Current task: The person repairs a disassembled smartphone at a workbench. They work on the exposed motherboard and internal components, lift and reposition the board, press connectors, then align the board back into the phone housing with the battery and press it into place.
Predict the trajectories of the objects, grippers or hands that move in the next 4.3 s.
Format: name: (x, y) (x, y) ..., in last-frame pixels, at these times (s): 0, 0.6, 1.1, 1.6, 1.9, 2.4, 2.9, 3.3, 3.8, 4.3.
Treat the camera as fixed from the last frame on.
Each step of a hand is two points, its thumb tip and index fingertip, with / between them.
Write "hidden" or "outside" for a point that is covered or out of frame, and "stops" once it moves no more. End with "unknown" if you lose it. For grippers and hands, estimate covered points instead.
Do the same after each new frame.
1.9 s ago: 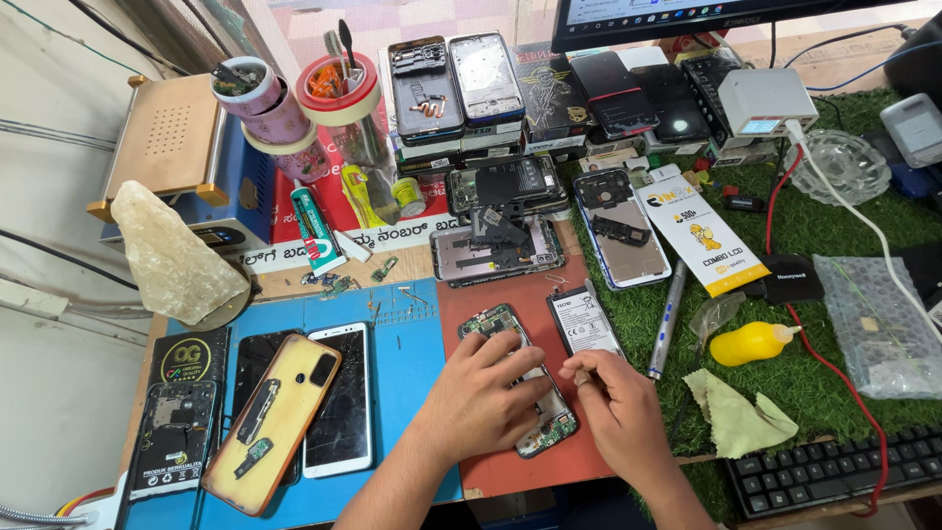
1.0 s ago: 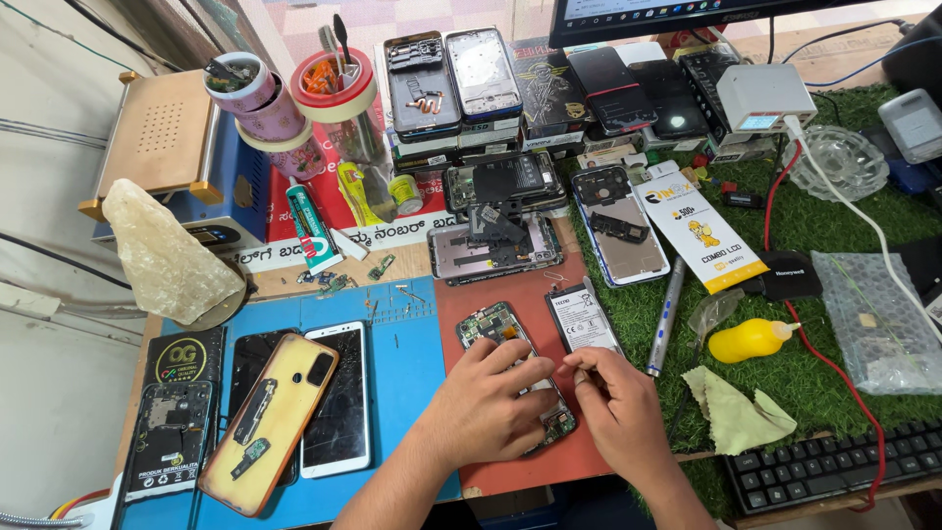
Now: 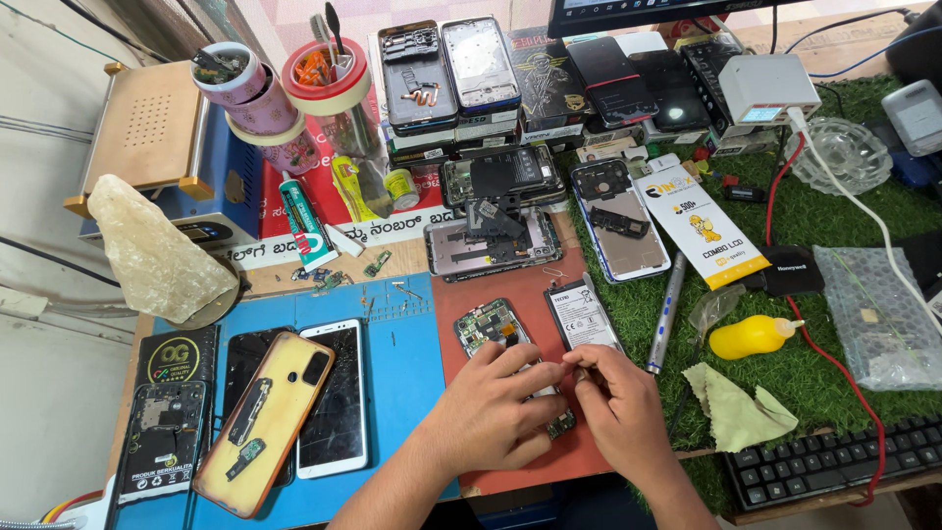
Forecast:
left hand: (537, 436)/(551, 413) (541, 443)/(556, 414) (541, 445)/(555, 415) (539, 437)/(551, 411) (526, 411)/(536, 383) (535, 461)/(544, 411) (545, 462)/(551, 403) (545, 465)/(545, 405) (551, 470)/(550, 407) (556, 420)/(523, 360)
right hand: (583, 380)/(571, 357) (576, 410)/(575, 379) (579, 416)/(575, 381) (576, 411)/(570, 382) (570, 402)/(567, 380) (571, 398)/(566, 383) (587, 415)/(576, 399) (579, 389)/(561, 363) (569, 375)/(543, 337) (536, 326)/(522, 312)

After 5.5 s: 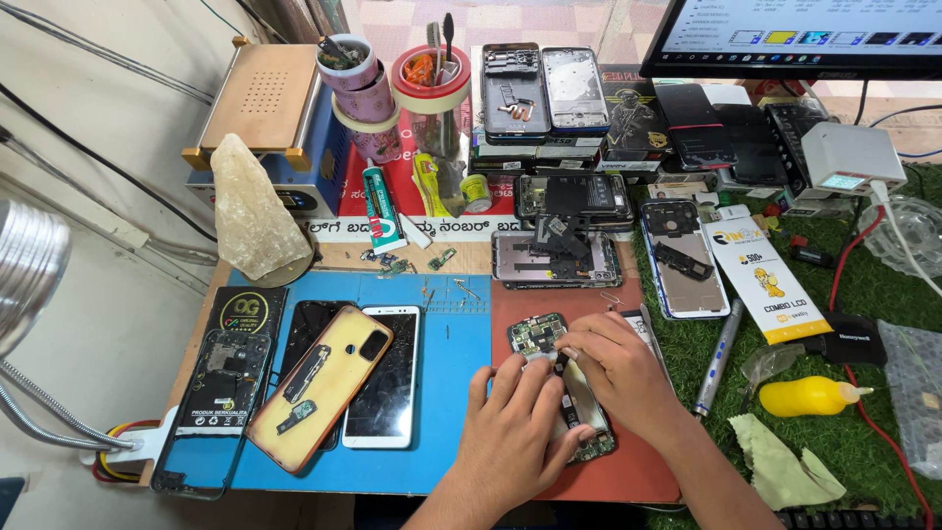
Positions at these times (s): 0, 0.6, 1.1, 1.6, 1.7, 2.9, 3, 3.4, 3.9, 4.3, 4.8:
left hand: (587, 432)/(554, 383) (587, 434)/(561, 372) (589, 436)/(564, 373) (590, 438)/(566, 378) (589, 438)/(566, 380) (594, 446)/(565, 380) (594, 446)/(565, 379) (594, 445)/(565, 381) (588, 433)/(560, 374) (590, 431)/(558, 371) (582, 425)/(546, 365)

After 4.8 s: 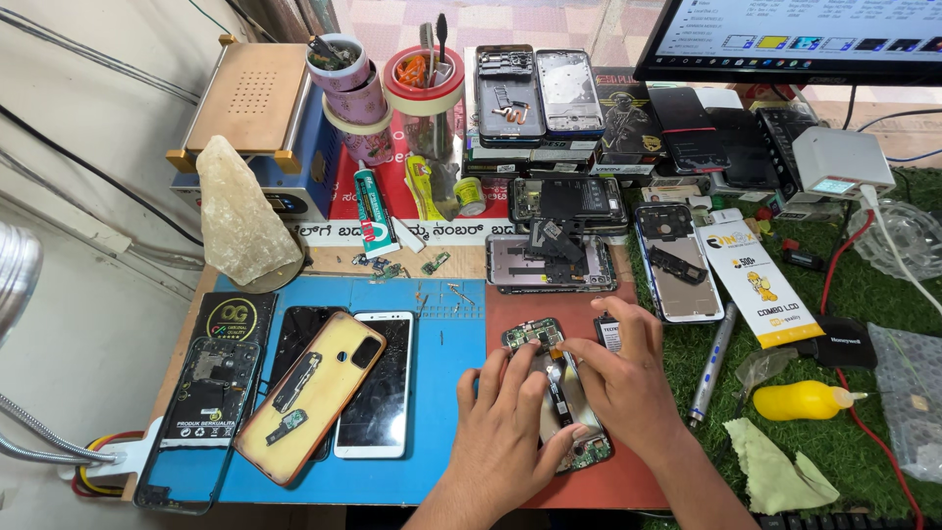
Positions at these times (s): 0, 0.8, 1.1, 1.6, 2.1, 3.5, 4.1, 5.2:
left hand: (577, 429)/(541, 369) (585, 436)/(552, 375) (588, 435)/(553, 376) (590, 438)/(554, 381) (583, 431)/(544, 371) (545, 385)/(526, 341) (521, 358)/(519, 299) (528, 355)/(509, 320)
right hand: (580, 359)/(567, 342) (581, 359)/(567, 343) (579, 356)/(573, 342) (577, 353)/(580, 339) (575, 355)/(578, 340) (558, 365)/(550, 334) (559, 360)/(561, 350) (559, 356)/(562, 348)

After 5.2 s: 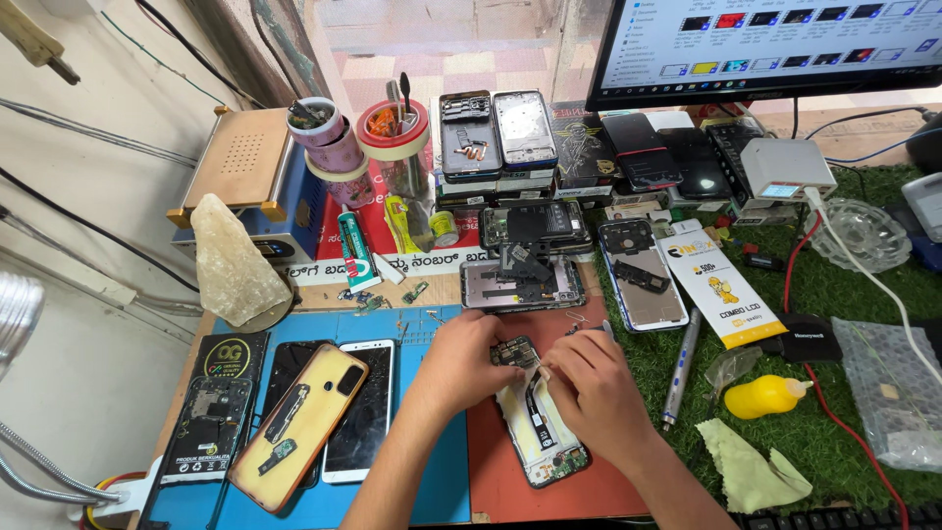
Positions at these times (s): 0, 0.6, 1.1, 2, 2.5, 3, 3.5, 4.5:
opened smartphone with exposed motherboard: (539, 411) (532, 406) (533, 423) (525, 451) (524, 456) (536, 418) (554, 411) (539, 368)
left hand: (518, 377)/(498, 344) (512, 372)/(486, 338) (505, 388)/(472, 361) (497, 416)/(454, 409) (504, 423)/(459, 403) (527, 378)/(507, 360) (531, 367)/(533, 346) (530, 328)/(527, 301)
right hand: (546, 375)/(548, 367) (544, 365)/(545, 355) (528, 377)/(530, 369) (515, 409)/(503, 395) (521, 411)/(515, 401) (549, 386)/(553, 376) (561, 374)/(563, 362) (561, 340)/(564, 333)

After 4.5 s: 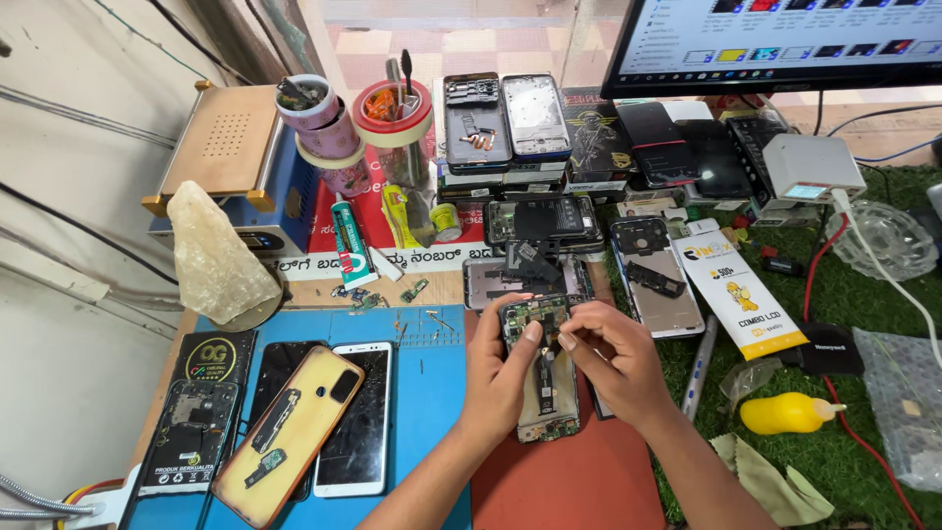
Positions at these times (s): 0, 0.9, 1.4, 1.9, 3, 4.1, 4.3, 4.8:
opened smartphone with exposed motherboard: (542, 370) (550, 373) (551, 377) stops
left hand: (533, 329)/(530, 299) (551, 340)/(545, 307) (566, 357)/(545, 316) (567, 356)/(541, 315) (569, 367)/(550, 320) stops
right hand: (565, 340)/(568, 332) (582, 347)/(602, 316) (585, 357)/(602, 324) stops

